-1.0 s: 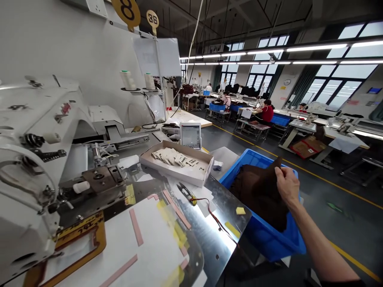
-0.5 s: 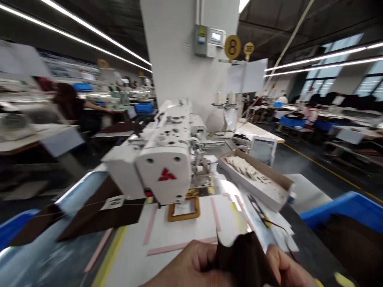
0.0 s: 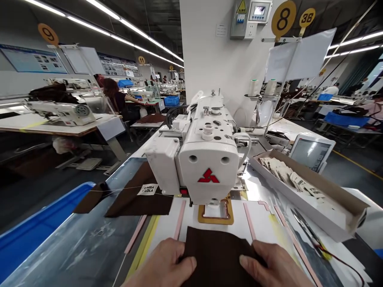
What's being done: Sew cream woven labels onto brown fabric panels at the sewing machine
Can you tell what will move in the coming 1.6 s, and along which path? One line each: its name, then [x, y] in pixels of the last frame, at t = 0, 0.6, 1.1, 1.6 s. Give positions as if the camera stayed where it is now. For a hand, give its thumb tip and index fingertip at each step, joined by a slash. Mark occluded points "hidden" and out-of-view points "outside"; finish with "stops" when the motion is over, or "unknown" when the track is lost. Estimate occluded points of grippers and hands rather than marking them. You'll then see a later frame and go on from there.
brown fabric panel: [218, 259] [220, 248] [218, 249] [218, 239]
left hand: [197, 260]/[180, 275] [192, 222]/[179, 236] [192, 230]/[179, 243] [193, 207]/[185, 220]

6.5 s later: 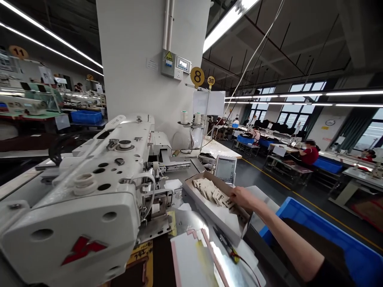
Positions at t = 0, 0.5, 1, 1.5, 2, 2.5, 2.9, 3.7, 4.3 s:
brown fabric panel: [150, 267] [150, 267] [150, 267] [150, 267] [150, 267] outside outside outside outside
cream woven label: hidden [229, 195] outside outside outside outside outside outside outside

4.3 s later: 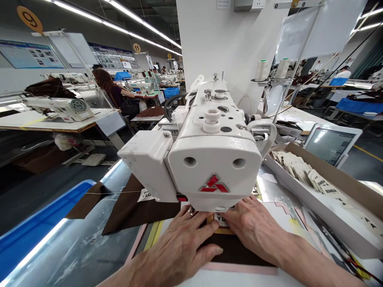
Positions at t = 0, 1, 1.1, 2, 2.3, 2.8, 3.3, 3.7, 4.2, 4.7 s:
brown fabric panel: [227, 241] [225, 242] [225, 242] [222, 242] [219, 242] [217, 242] [217, 242] [216, 243] [216, 225] [217, 225]
left hand: [217, 248]/[222, 232] [216, 250]/[223, 228] [216, 250]/[224, 228] [214, 251]/[222, 224] [202, 253]/[214, 223] [199, 255]/[213, 223] [201, 256]/[214, 222] [200, 251]/[216, 224] [203, 234]/[211, 215] [201, 234]/[211, 213]
right hand: [229, 215]/[222, 218] [230, 223]/[221, 220] [227, 227]/[220, 223] [225, 251]/[216, 220] [225, 251]/[215, 220] [225, 252]/[215, 221] [225, 250]/[215, 220] [225, 247]/[215, 222] [224, 222]/[224, 219] [229, 221]/[224, 214]

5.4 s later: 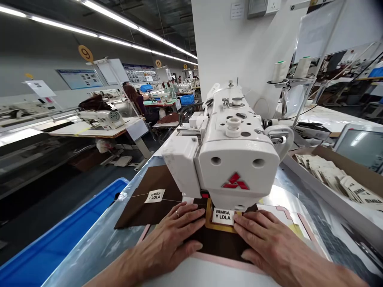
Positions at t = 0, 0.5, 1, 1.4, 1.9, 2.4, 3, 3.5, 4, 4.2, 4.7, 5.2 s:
brown fabric panel: [220, 237] [229, 236] [233, 236] [234, 236] [230, 237] [229, 235] [228, 236] [230, 236] [229, 236] [228, 236] [231, 235] [234, 234]
cream woven label: [223, 215] [229, 216] [234, 218] [234, 217] [232, 215] [232, 214] [231, 215] stops
left hand: [196, 244]/[210, 222] [218, 246]/[227, 222] [229, 249]/[236, 218] [235, 258]/[240, 220] [224, 241]/[232, 223] [226, 250]/[236, 220] [225, 249]/[233, 223] [226, 250]/[234, 222] [222, 251]/[235, 218] [221, 252]/[233, 218] stops
right hand: [242, 250]/[232, 226] [235, 253]/[229, 224] [242, 250]/[236, 227] [242, 250]/[235, 227] [235, 251]/[230, 229] [232, 251]/[229, 227] [232, 249]/[229, 229] [240, 251]/[234, 231] [235, 251]/[229, 229] [235, 252]/[229, 229] [252, 266]/[245, 239] [274, 246]/[267, 232]

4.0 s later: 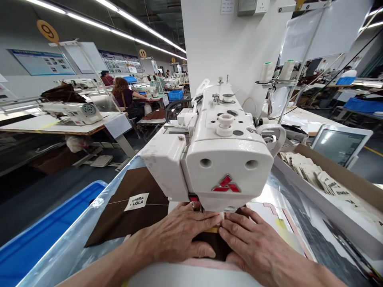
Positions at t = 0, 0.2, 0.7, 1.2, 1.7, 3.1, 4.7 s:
brown fabric panel: [218, 238] [217, 239] [219, 237] [223, 235] [222, 229] [230, 235] [184, 266]
cream woven label: [222, 216] [221, 215] [220, 219] [220, 218] [221, 214] [229, 216] [184, 254]
brown fabric panel with cream label: [131, 206] [131, 206] [131, 206] [131, 206] [131, 206] [131, 206] [102, 226]
left hand: [211, 255]/[224, 219] [210, 256]/[222, 219] [211, 253]/[224, 220] [208, 254]/[224, 220] [210, 244]/[223, 215] [185, 258]/[199, 227] [146, 264]/[154, 259]
right hand: [224, 255]/[218, 232] [224, 256]/[218, 231] [241, 268]/[234, 241] [261, 245]/[254, 230] [259, 243]/[252, 227] [270, 242]/[259, 231] unknown

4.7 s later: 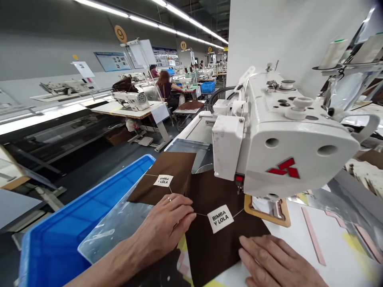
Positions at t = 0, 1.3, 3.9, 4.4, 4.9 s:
brown fabric panel: [220, 227] [216, 223] hidden [194, 168] [194, 168]
brown fabric panel with cream label: [163, 180] [167, 171] stops
left hand: [192, 215]/[197, 214] [211, 224]/[222, 210] unknown

